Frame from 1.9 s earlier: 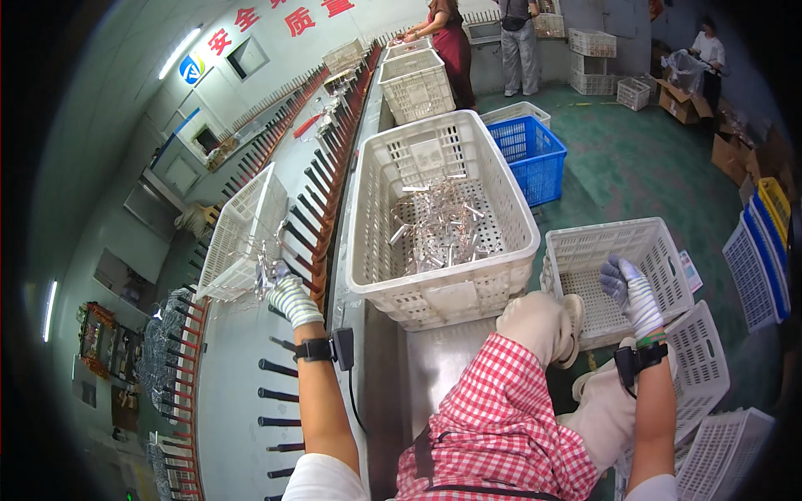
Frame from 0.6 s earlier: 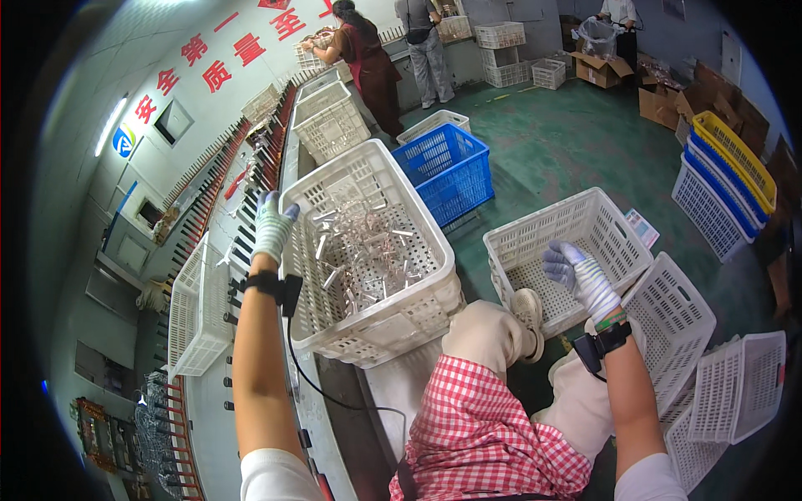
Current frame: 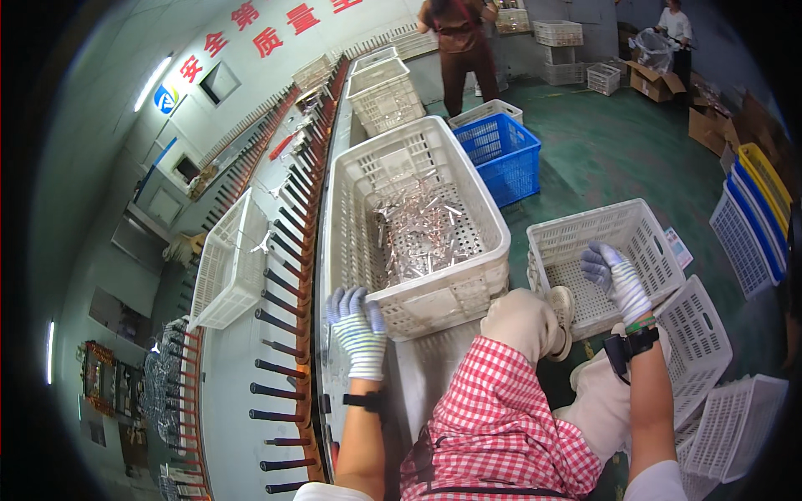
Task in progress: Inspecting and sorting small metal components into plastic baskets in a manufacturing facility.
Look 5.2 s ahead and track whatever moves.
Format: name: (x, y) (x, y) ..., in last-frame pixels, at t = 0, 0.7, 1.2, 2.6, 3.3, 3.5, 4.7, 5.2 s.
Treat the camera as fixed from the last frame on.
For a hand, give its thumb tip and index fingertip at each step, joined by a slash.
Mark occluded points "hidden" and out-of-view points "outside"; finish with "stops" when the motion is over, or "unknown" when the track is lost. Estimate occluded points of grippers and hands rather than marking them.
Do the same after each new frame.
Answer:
bunch of shiny Y-shaped metal parts: hidden (250, 315) (226, 337) (250, 317) (261, 276) (218, 309) hidden hidden
left hand: (370, 303)/(364, 293) (298, 326)/(270, 327) (234, 329)/(234, 327) (254, 297)/(251, 296) (280, 270)/(276, 271) (235, 297)/(232, 298) (326, 315)/(301, 302) (251, 325)/(247, 325)

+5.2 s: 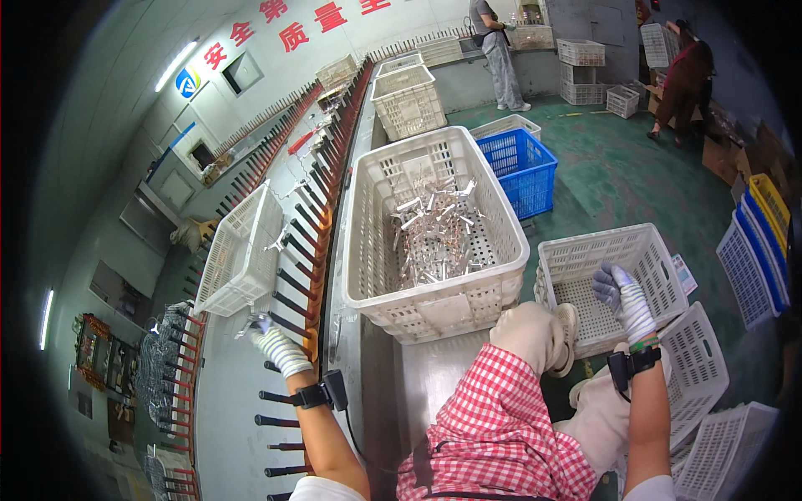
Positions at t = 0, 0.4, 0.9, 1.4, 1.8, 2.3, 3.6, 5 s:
bunch of shiny Y-shaped metal parts: (251, 322) (264, 295) (251, 283) (270, 275) (290, 208) hidden hidden hidden
bunch of shiny Y-shaped metal parts: hidden hidden hidden hidden hidden hidden (264, 284) (263, 249)
left hand: (261, 312)/(256, 312) (274, 288)/(269, 286) (258, 275)/(245, 273) (280, 264)/(276, 265) (301, 217)/(293, 201) (357, 268)/(341, 240) (275, 279)/(270, 280) (268, 238)/(271, 238)

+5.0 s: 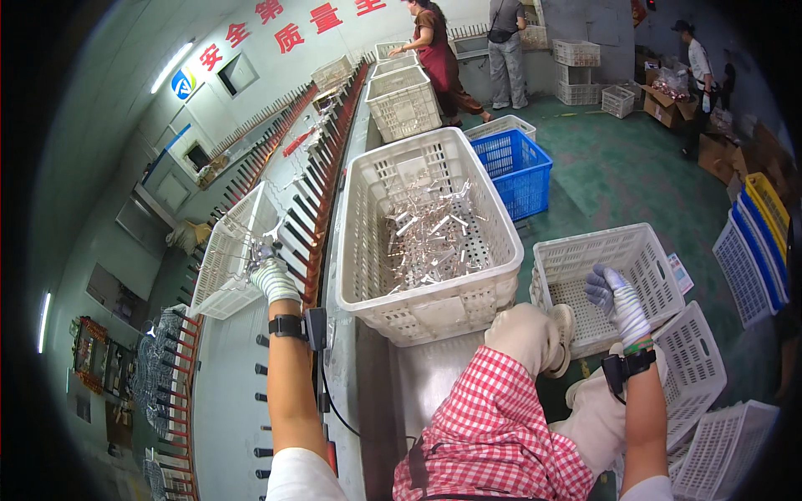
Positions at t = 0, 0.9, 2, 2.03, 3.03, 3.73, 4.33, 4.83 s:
bunch of shiny Y-shaped metal parts: (258, 253) (231, 289) hidden hidden hidden hidden hidden hidden
bunch of shiny Y-shaped metal parts: hidden hidden (255, 304) (255, 304) (251, 335) (251, 321) (255, 326) (270, 284)
left hand: (263, 242)/(266, 242) (251, 274)/(249, 269) (301, 308)/(274, 305) (294, 309)/(268, 309) (266, 329)/(257, 324) (260, 313)/(252, 310) (267, 314)/(264, 310) (272, 286)/(269, 284)

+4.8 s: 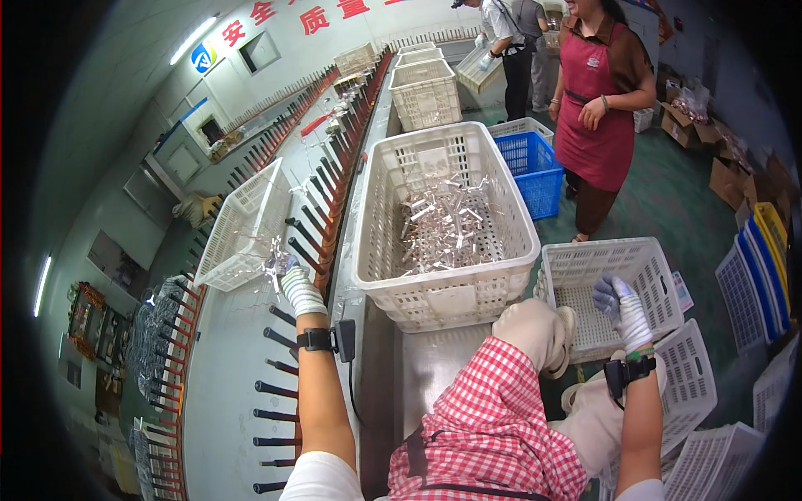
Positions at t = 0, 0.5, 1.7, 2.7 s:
bunch of shiny Y-shaped metal parts: (272, 263) (318, 182) (427, 228) (427, 228)
left hand: (275, 264)/(271, 262) (320, 194)/(312, 176) (283, 258)/(273, 248) (280, 239)/(273, 236)

